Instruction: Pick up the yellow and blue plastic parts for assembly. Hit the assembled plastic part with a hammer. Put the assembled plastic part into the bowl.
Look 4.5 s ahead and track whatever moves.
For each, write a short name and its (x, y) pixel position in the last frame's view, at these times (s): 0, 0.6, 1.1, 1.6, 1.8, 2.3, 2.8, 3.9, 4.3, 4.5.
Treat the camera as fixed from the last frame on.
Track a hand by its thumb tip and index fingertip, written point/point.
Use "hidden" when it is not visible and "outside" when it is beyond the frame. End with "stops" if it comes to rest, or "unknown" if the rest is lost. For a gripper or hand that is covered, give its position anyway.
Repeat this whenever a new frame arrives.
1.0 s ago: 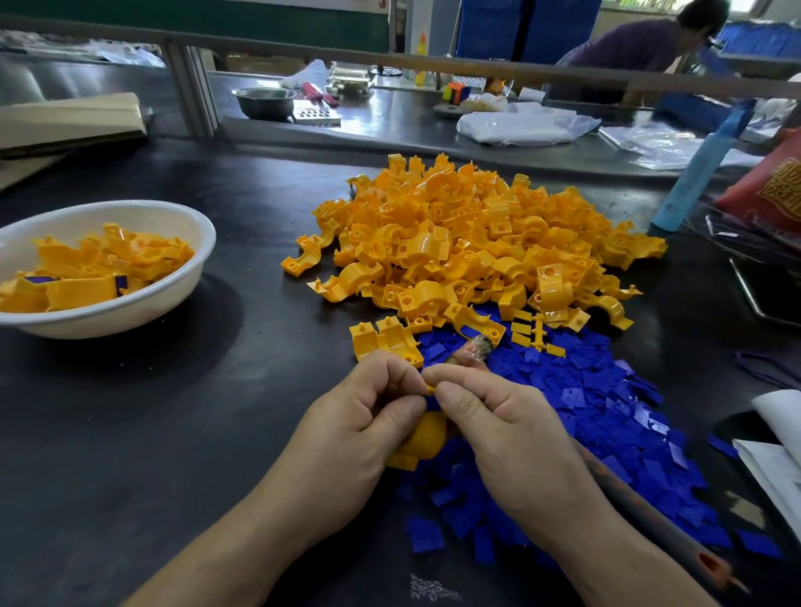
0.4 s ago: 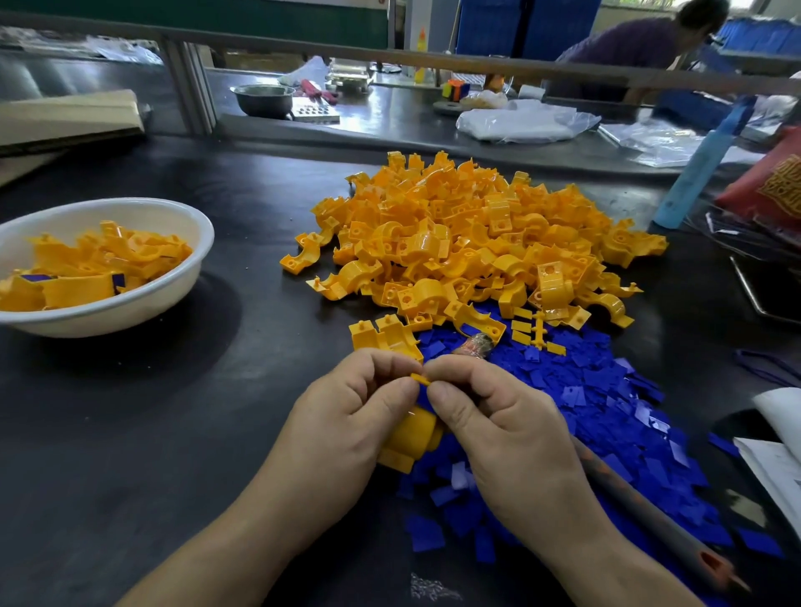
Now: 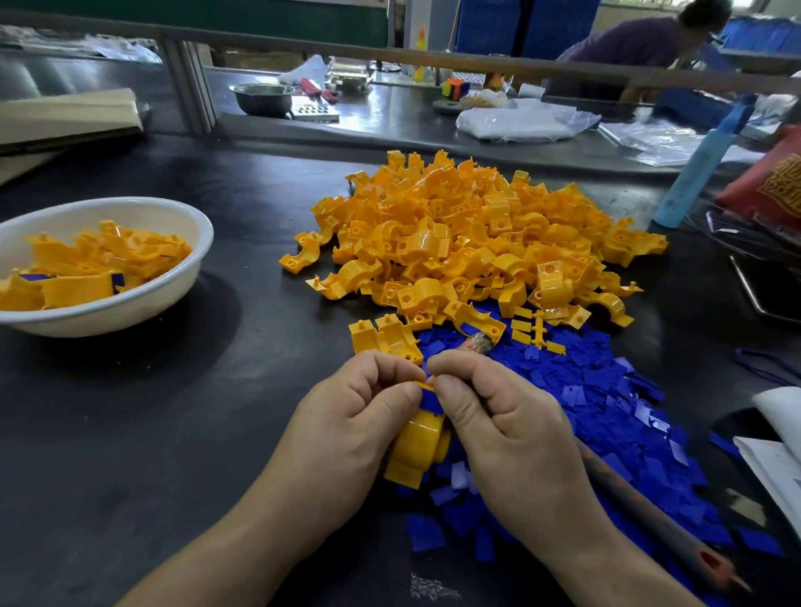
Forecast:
small hammer: (601, 473) (601, 473) (547, 441) (364, 433) (354, 434) (347, 421) (551, 400) (617, 444) stops
yellow plastic clamp with blue insert: (418, 438) (301, 403) (302, 383) (308, 381) (309, 382) (311, 382) (320, 376) (148, 250) stops
yellow plastic clamp: (364, 337) (364, 337) (364, 337) (364, 337) (364, 337) (364, 337) (364, 337) (383, 362) (386, 362) (362, 331)
left hand: (417, 370)/(428, 374) (292, 360)/(303, 369) (325, 400)/(277, 375) (311, 389)/(282, 371) (311, 389)/(283, 375) (309, 385)/(281, 374) (311, 389)/(298, 353) (379, 367)/(385, 350) (391, 370)/(382, 366) (368, 345)/(368, 360)
right hand: (442, 379)/(420, 363) (500, 366)/(495, 332) (551, 455)/(547, 416) (426, 431)/(390, 416) (399, 438)/(373, 415) (393, 421)/(370, 407) (567, 425)/(563, 361) (424, 415)/(422, 404) (444, 391)/(440, 391) (444, 384)/(453, 397)

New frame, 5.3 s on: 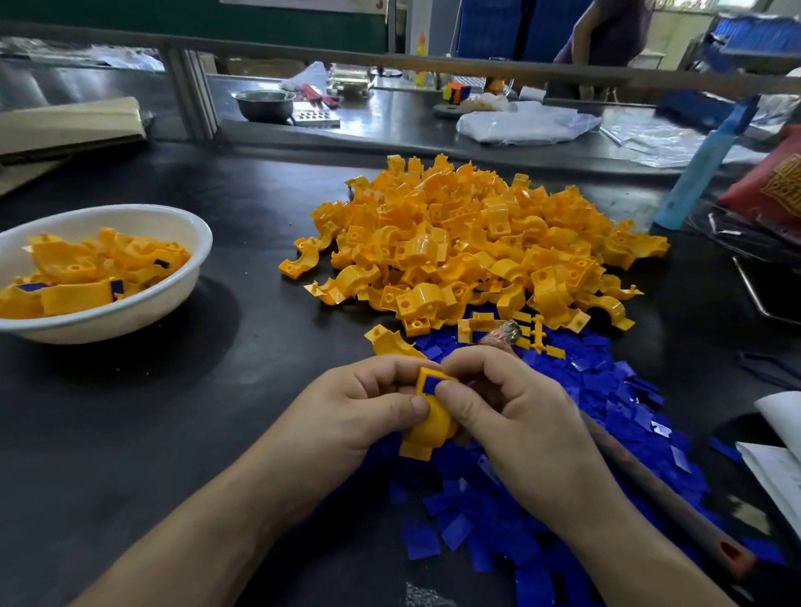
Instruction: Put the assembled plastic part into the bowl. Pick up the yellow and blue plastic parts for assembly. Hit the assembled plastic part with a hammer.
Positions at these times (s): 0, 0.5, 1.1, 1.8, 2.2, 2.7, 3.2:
small hammer: (613, 451) (613, 451) (574, 419) (412, 415) (368, 429) (399, 411) (550, 389)
yellow plastic clamp: (427, 419) (421, 437) (282, 422) (270, 412) (267, 409) (266, 410) (103, 294)
small blue plastic insert: (433, 386) (430, 394) (303, 394) (308, 384) (308, 384) (306, 384) hidden
left hand: (423, 402)/(450, 379) (423, 374)/(445, 388) (293, 366)/(304, 376) (305, 402)/(280, 375) (304, 401)/(280, 378) (303, 401)/(276, 377) (124, 260)/(168, 296)
right hand: (436, 389)/(429, 372) (437, 390)/(427, 385) (551, 442)/(555, 393) (441, 456)/(421, 443) (402, 453)/(385, 431) (426, 446)/(408, 412) (549, 416)/(562, 354)

